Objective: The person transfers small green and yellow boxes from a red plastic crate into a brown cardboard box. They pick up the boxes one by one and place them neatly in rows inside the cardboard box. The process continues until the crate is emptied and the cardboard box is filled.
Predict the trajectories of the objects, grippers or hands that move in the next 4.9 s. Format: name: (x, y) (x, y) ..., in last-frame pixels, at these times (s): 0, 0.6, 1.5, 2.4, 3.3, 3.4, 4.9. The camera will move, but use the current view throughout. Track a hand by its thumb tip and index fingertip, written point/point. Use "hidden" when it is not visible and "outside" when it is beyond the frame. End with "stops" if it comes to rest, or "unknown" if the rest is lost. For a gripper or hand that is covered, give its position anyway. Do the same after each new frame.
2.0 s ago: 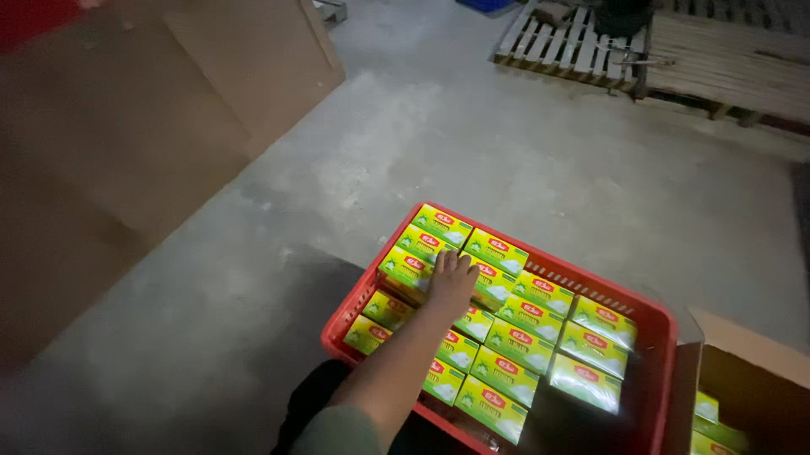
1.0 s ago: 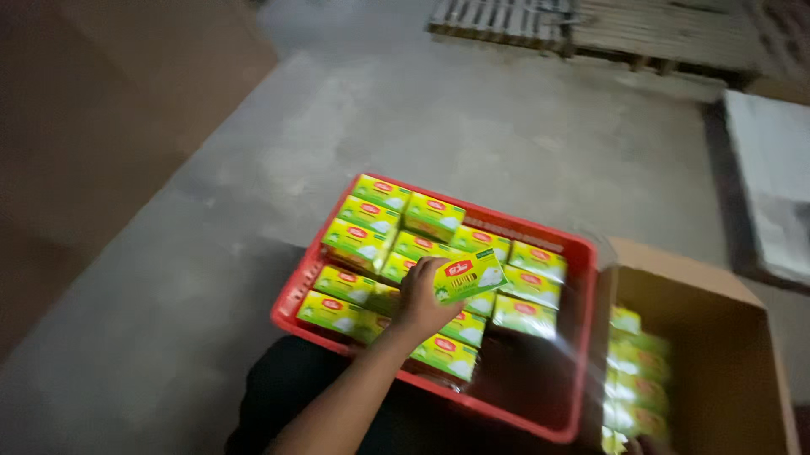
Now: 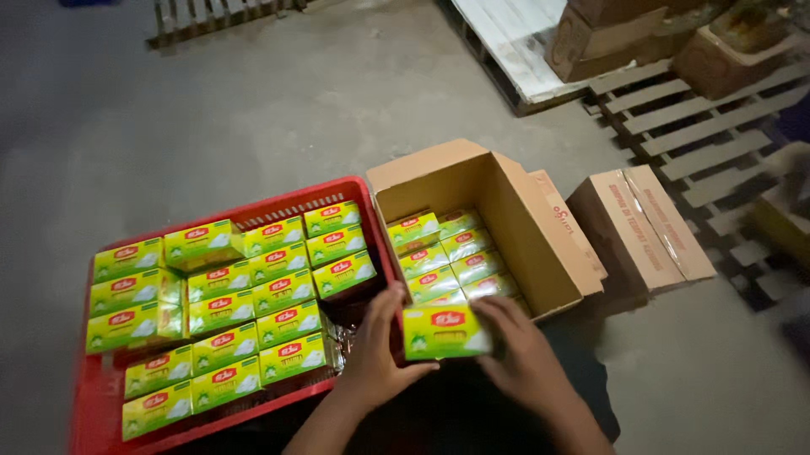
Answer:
green and yellow tea box: (445, 331) (495, 264) (458, 204) (459, 214) (461, 210) (457, 217) (457, 217)
green and yellow tea box: (123, 327) (123, 327) (123, 327) (123, 327) (123, 327) (123, 327) (207, 315)
left hand: (437, 372)/(405, 301) (431, 345)/(402, 293) (415, 324)/(407, 299) (417, 330)/(406, 302) (418, 328)/(407, 299) (417, 329)/(405, 300) (180, 351)/(160, 331)
right hand: (478, 359)/(475, 308) (521, 300)/(528, 256) (485, 219)/(476, 196) (466, 232)/(465, 207) (462, 251)/(450, 214) (462, 242)/(451, 203) unknown

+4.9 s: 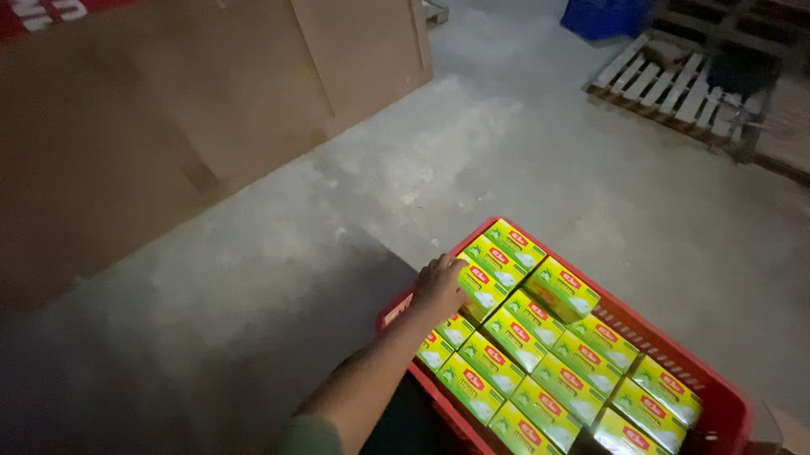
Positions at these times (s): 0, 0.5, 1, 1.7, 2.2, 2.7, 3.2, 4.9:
green and yellow tea box: (478, 288) (485, 298) (527, 423) outside outside (641, 451) (640, 454) outside
left hand: (460, 296)/(465, 273) (460, 313)/(460, 271) (509, 440)/(509, 388) outside outside outside outside outside

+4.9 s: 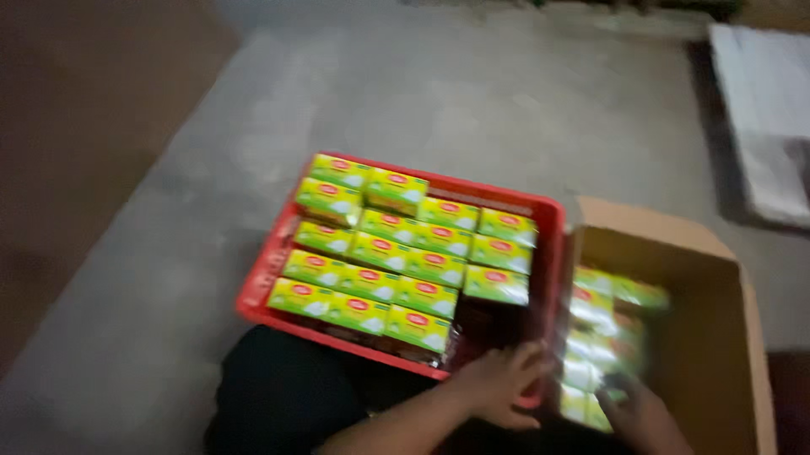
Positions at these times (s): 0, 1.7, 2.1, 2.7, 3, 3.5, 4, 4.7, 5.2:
green and yellow tea box: (329, 197) (397, 263) (536, 394) (686, 369) (648, 319) (636, 315) stops
left hand: (535, 431)/(554, 369) (394, 293)/(388, 251) (521, 435)/(524, 378) (519, 427)/(559, 378) (518, 422)/(558, 376) stops

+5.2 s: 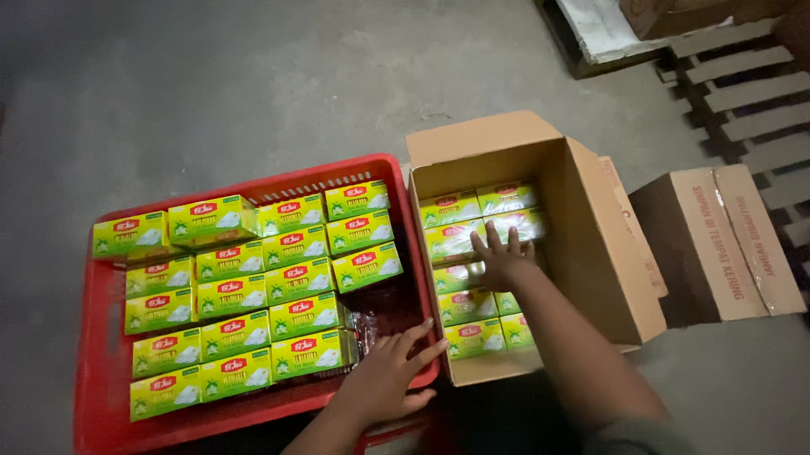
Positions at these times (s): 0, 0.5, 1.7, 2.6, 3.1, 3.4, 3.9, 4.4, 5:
green and yellow tea box: (206, 216) (206, 216) (207, 212) (226, 234) (413, 370) (483, 381) (487, 262) (460, 268) (459, 267)
left hand: (434, 397)/(448, 348) (430, 397)/(447, 347) (209, 241)/(189, 216) (208, 275)/(200, 237) (397, 441)/(393, 391) outside/(435, 357) (434, 402)/(440, 335) stops

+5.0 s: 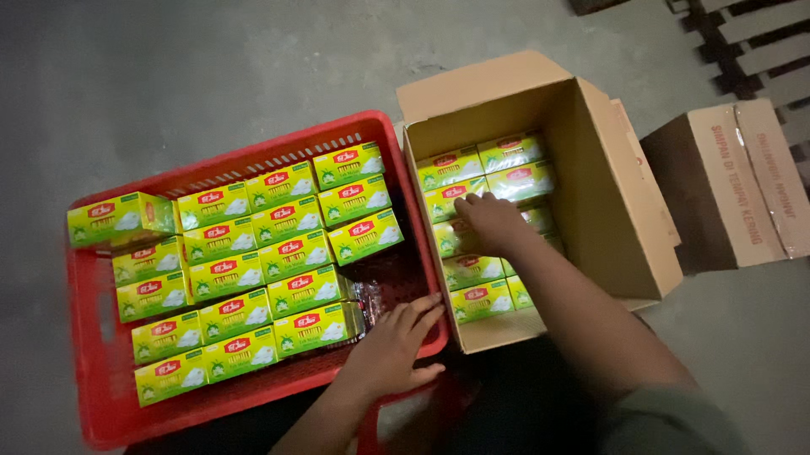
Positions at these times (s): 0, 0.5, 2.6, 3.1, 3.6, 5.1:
green and yellow tea box: (106, 219) (106, 219) (117, 228) (146, 221) (199, 259) (532, 231)
left hand: (444, 374)/(444, 314) (441, 375)/(443, 314) (152, 269)/(109, 234) (153, 253)/(120, 216) (225, 289)/(209, 270) (445, 367)/(452, 315)
right hand: (463, 257)/(464, 224) (463, 264)/(469, 257) unknown

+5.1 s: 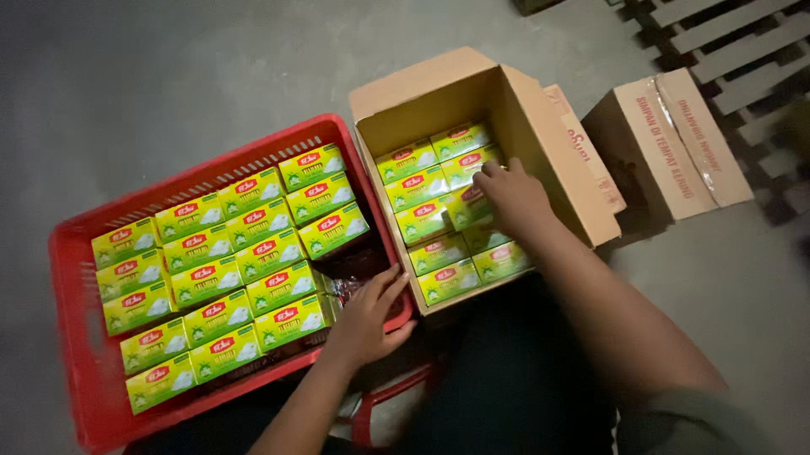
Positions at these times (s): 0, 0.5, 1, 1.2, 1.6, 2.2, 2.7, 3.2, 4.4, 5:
green and yellow tea box: (334, 230) (334, 230) (334, 230) (334, 230) (334, 230) (334, 230) (334, 230) (334, 230) (344, 229) (326, 245)
left hand: (412, 333)/(412, 281) (410, 334)/(412, 284) (412, 332)/(408, 286) (413, 332)/(408, 285) (413, 332)/(408, 286) (412, 332)/(410, 286) (410, 334)/(412, 284) (402, 327)/(400, 309) (343, 268)/(311, 228) (337, 276)/(308, 242)
right hand: (490, 230)/(479, 195) (499, 201)/(484, 185) (492, 221)/(476, 199) (482, 239)/(478, 204) (475, 239)/(480, 222) (460, 227)/(465, 228) (463, 225)/(460, 217) (476, 269)/(490, 280) (526, 256)/(542, 266) (516, 255)/(534, 265)

